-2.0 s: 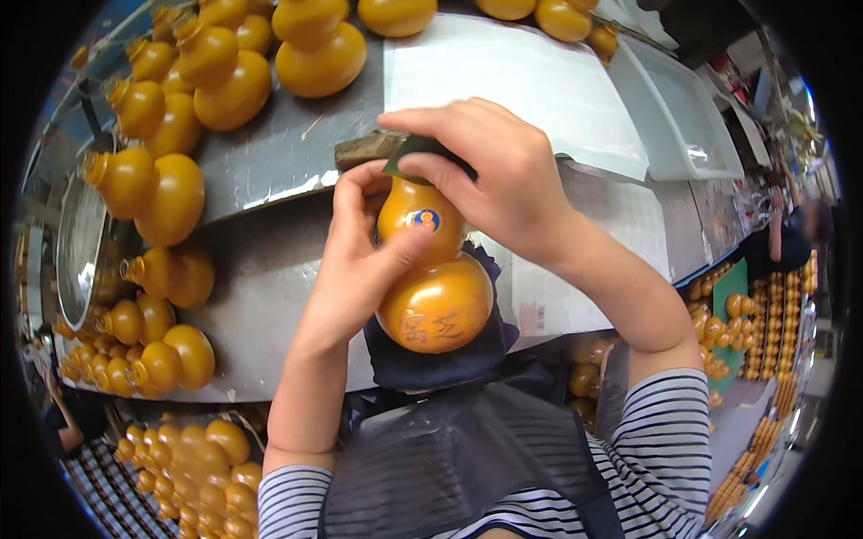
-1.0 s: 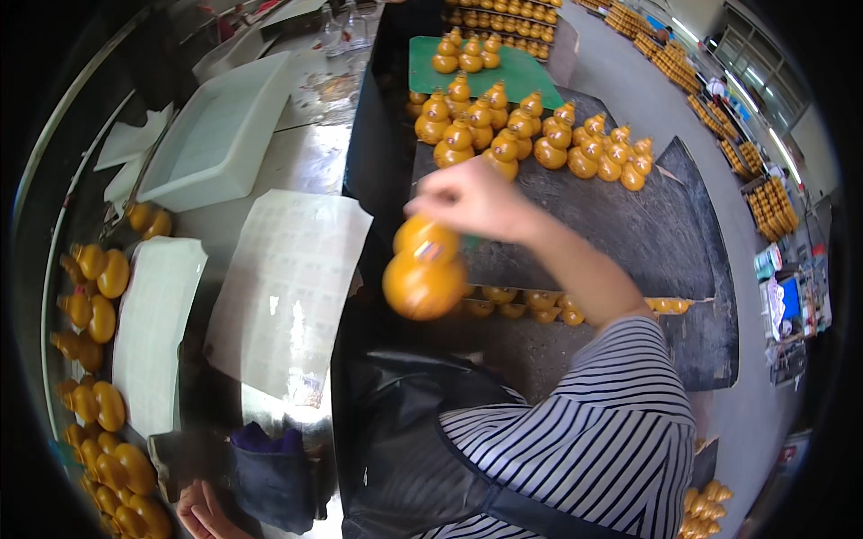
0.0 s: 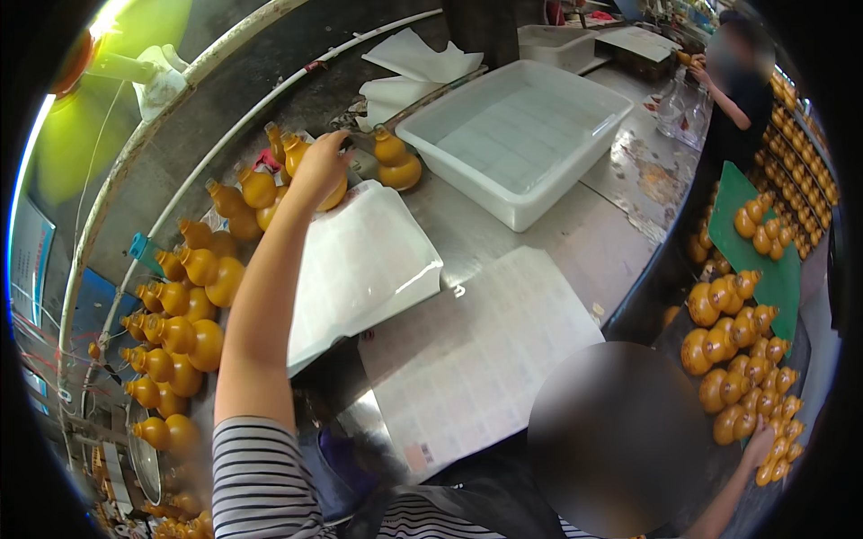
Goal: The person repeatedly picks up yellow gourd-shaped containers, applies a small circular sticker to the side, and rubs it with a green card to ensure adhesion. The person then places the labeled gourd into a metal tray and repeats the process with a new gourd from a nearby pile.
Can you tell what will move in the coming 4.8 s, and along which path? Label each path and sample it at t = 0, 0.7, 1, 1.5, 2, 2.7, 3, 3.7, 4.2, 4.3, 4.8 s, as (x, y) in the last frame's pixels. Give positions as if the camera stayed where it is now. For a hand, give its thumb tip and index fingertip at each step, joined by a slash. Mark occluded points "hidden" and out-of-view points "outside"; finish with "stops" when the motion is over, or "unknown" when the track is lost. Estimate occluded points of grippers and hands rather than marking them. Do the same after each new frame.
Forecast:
yellow gourd bottle: (395, 162) (397, 156) (357, 123) (89, 423) (156, 446) (167, 432) (151, 452) (158, 453) (158, 481) (158, 482) (159, 468)
white translucent cover sheet: (357, 267) (357, 267) (357, 267) (357, 267) (357, 267) (357, 267) (357, 267) (357, 267) (357, 267) (342, 281) (345, 269)
left hand: (349, 154)/(346, 133) (386, 127)/(375, 131) (344, 85)/(335, 90) (58, 436)/(64, 439) (137, 460)/(142, 468) (152, 457)/(152, 465) (144, 467)/(146, 477) (150, 467)/(151, 481) (147, 486)/(154, 502) (148, 485)/(155, 502) (145, 474)/(148, 488)
right hand: (763, 416)/(761, 430) (767, 351)/(761, 361) (755, 309)/(750, 305) (593, 274)/(592, 278) (532, 288)/(537, 292) (529, 301)/(533, 316) (440, 442)/(443, 438) (435, 435)/(433, 433) (313, 360)/(308, 357) stops

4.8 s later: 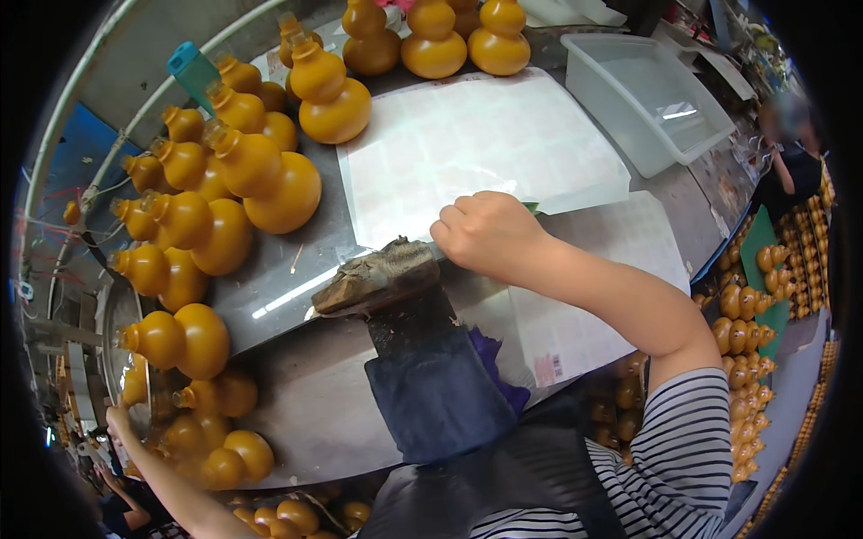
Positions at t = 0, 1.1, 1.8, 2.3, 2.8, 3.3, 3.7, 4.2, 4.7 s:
green scraper card: (530, 208) (469, 226) (491, 218) (588, 190) hidden hidden hidden (695, 147) hidden
yellow gourd bottle: (135, 381) (394, 429) (422, 379) (422, 379) (422, 379) (422, 379) (422, 379) (418, 382) (429, 385)
yellow gourd bottle: (330, 97) (330, 97) (321, 100) (202, 281) (250, 301) (234, 301) stops
white translucent cover sheet: (475, 148) (489, 144) (490, 143) (534, 96) (527, 71) (528, 83) (703, 138) (648, 5) hidden
left hand: (118, 392)/(120, 410) (286, 403)/(285, 406) (309, 42)/(302, 38) (139, 290)/(118, 264) (213, 233)/(193, 224) (234, 350)/(212, 322) (319, 389)/(322, 372) (371, 378)/(361, 329) (366, 362)/(363, 319)
right hand: (460, 235)/(462, 236) (435, 189)/(439, 183) (451, 179)/(455, 173) (607, 134)/(601, 134) (511, 88)/(511, 76) (538, 96)/(543, 91) (765, 142)/(745, 114) (675, 85)/(660, 85) (566, 371)/(556, 354)

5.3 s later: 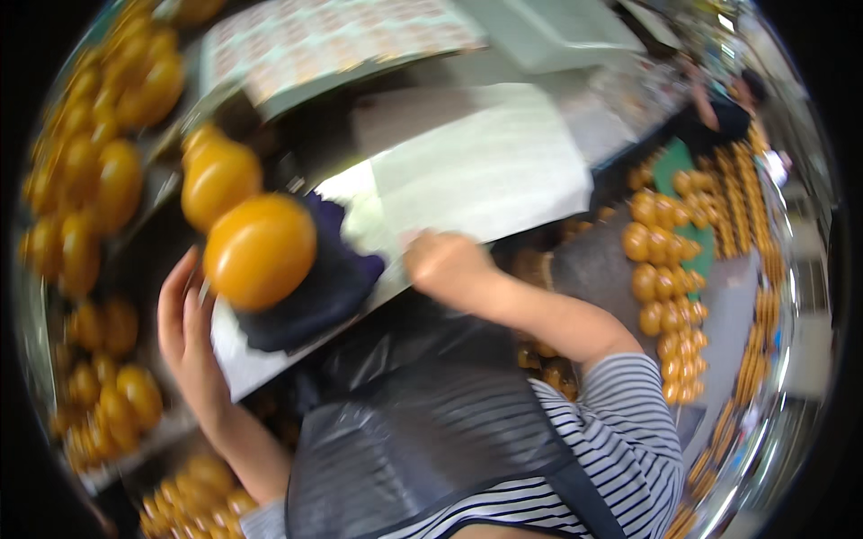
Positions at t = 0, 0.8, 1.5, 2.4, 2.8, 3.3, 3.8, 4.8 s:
green scraper card: hidden hidden hidden (647, 138) (631, 18) hidden hidden hidden
yellow gourd bottle: (245, 225) (231, 241) (231, 241) (231, 241) (231, 241) (235, 242) (226, 245) (234, 233)
white translucent cover sheet: (475, 164) (476, 160) (454, 158) (607, 104) outside hidden hidden hidden
barcode label decal: hidden hidden hidden hidden hidden (526, 207) (517, 222) (260, 267)
left hand: (191, 292)/(188, 261) (165, 292)/(171, 263) (166, 320)/(170, 292) (152, 281)/(160, 258) (175, 293)/(173, 264) (256, 302)/(206, 248) (250, 301)/(200, 247) (296, 327)/(207, 249)
right hand: (426, 267)/(429, 264) (390, 259)/(398, 256) (414, 254)/(419, 246) (633, 84)/(627, 74) outside (523, 233)/(515, 184) (525, 224)/(519, 211) (297, 301)/(272, 286)

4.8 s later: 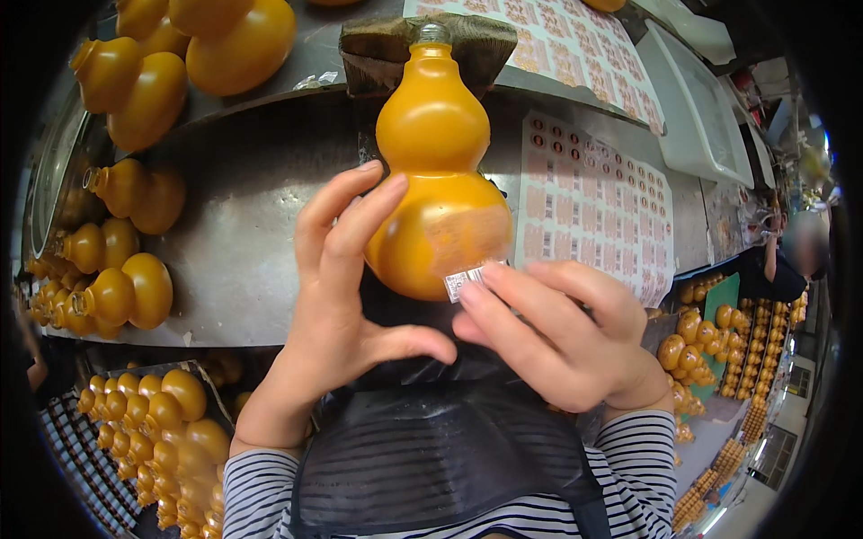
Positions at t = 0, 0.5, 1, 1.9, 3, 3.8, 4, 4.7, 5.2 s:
green scraper card: hidden hidden hidden hidden hidden hidden hidden (504, 182) (504, 292)
barcode label decal: (468, 249) (444, 267) (453, 261) (453, 258) (457, 257) (450, 261) (453, 258) (453, 260) (457, 247)
left hand: (453, 328)/(410, 188) (429, 285)/(437, 230) (447, 295)/(429, 213) (459, 296)/(448, 210) (435, 231)/(369, 122) (466, 302)/(439, 211) (476, 317)/(439, 200) (484, 300)/(380, 158) (476, 278)/(404, 163)
right hand: (487, 307)/(484, 283) (461, 294)/(467, 234) (464, 291)/(465, 223) (470, 301)/(484, 204) (493, 297)/(498, 224) (462, 304)/(470, 220) (519, 256)/(512, 177) (476, 181)/(462, 109) (489, 339)/(471, 333)

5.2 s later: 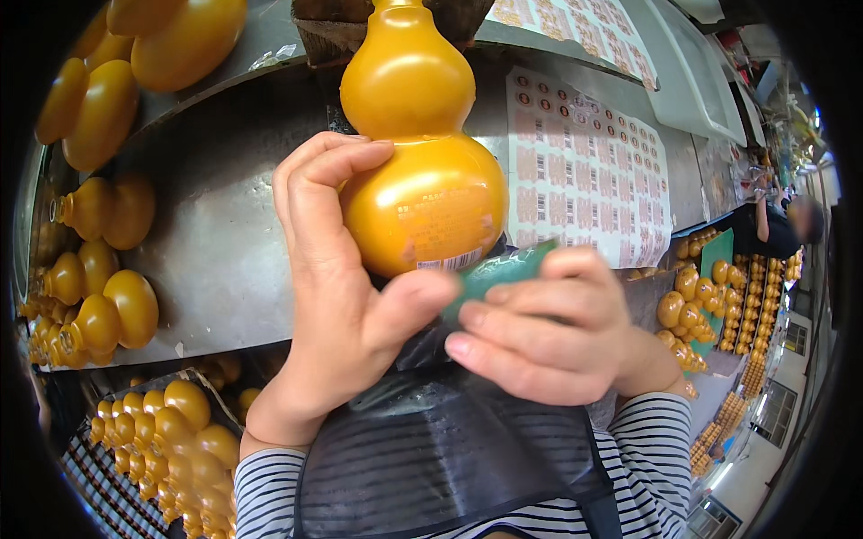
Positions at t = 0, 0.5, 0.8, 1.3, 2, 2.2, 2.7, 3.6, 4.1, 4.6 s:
green scraper card: (502, 275) (531, 223) (536, 208) (526, 230) (477, 123) (424, 146) (422, 312) (533, 200) (470, 174) (475, 255)
left hand: (470, 265)/(373, 139) (437, 242)/(393, 152) (435, 244)/(391, 157) (430, 240)/(386, 151) (442, 250)/(377, 152) (441, 245)/(366, 141) (358, 224)/(413, 168) (407, 200)/(391, 159) (429, 219)/(383, 154) (420, 155)/(349, 65)
right hand: (489, 327)/(469, 325) (523, 204)/(542, 116) (518, 194)/(539, 109) (507, 239)/(527, 173) (459, 163)/(431, 83) (434, 156)/(387, 86) (440, 347)/(412, 350) (509, 190)/(560, 152) (465, 178)/(459, 102) (473, 298)/(445, 299)

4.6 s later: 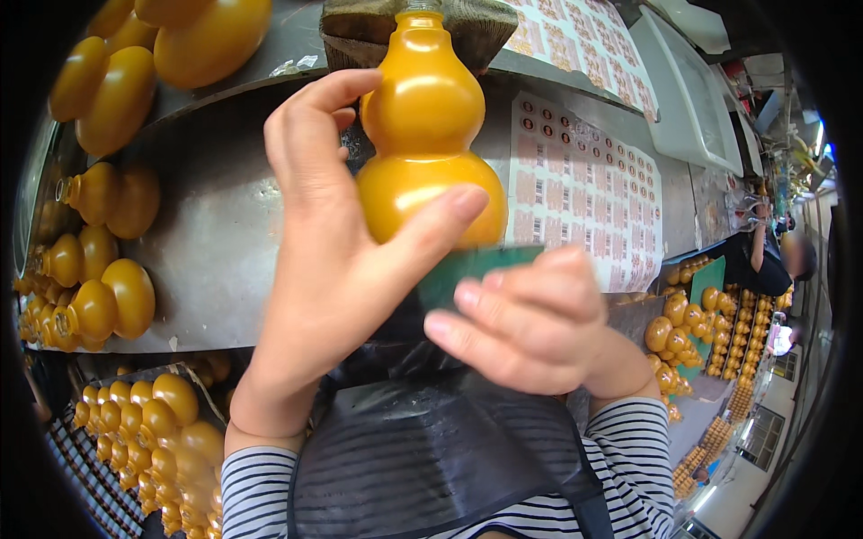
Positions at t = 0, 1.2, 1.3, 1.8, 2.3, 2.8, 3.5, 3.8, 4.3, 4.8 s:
green scraper card: (475, 272) hidden hidden (663, 208) hidden hidden hidden (525, 269) (471, 280) (422, 289)
yellow gourd bottle: (427, 162) (373, 183) (373, 186) (407, 174) (424, 159) (421, 166) (424, 168) (433, 176) (439, 168) (431, 183)
gold lettering decal: hidden (633, 107) (632, 109) (651, 142) (461, 232) (425, 227) (426, 224) (438, 224) (442, 217) (442, 232)
left hand: (433, 177)/(371, 84) (368, 282)/(385, 218) (367, 283)/(383, 220) (384, 269)/(398, 181) (409, 264)/(413, 155) (410, 261)/(420, 200) (422, 265)/(420, 185) (405, 265)/(400, 177) (431, 281)/(418, 182) (355, 281)/(424, 190)
right hand: (470, 312)/(445, 311) (633, 124)/(642, 96) (635, 126)/(643, 99) (652, 150)/(643, 147) (483, 282)/(486, 259) (455, 269)/(471, 200) (455, 269)/(457, 186) (556, 200)/(518, 133) (465, 281)/(501, 249) (420, 330)/(408, 323)

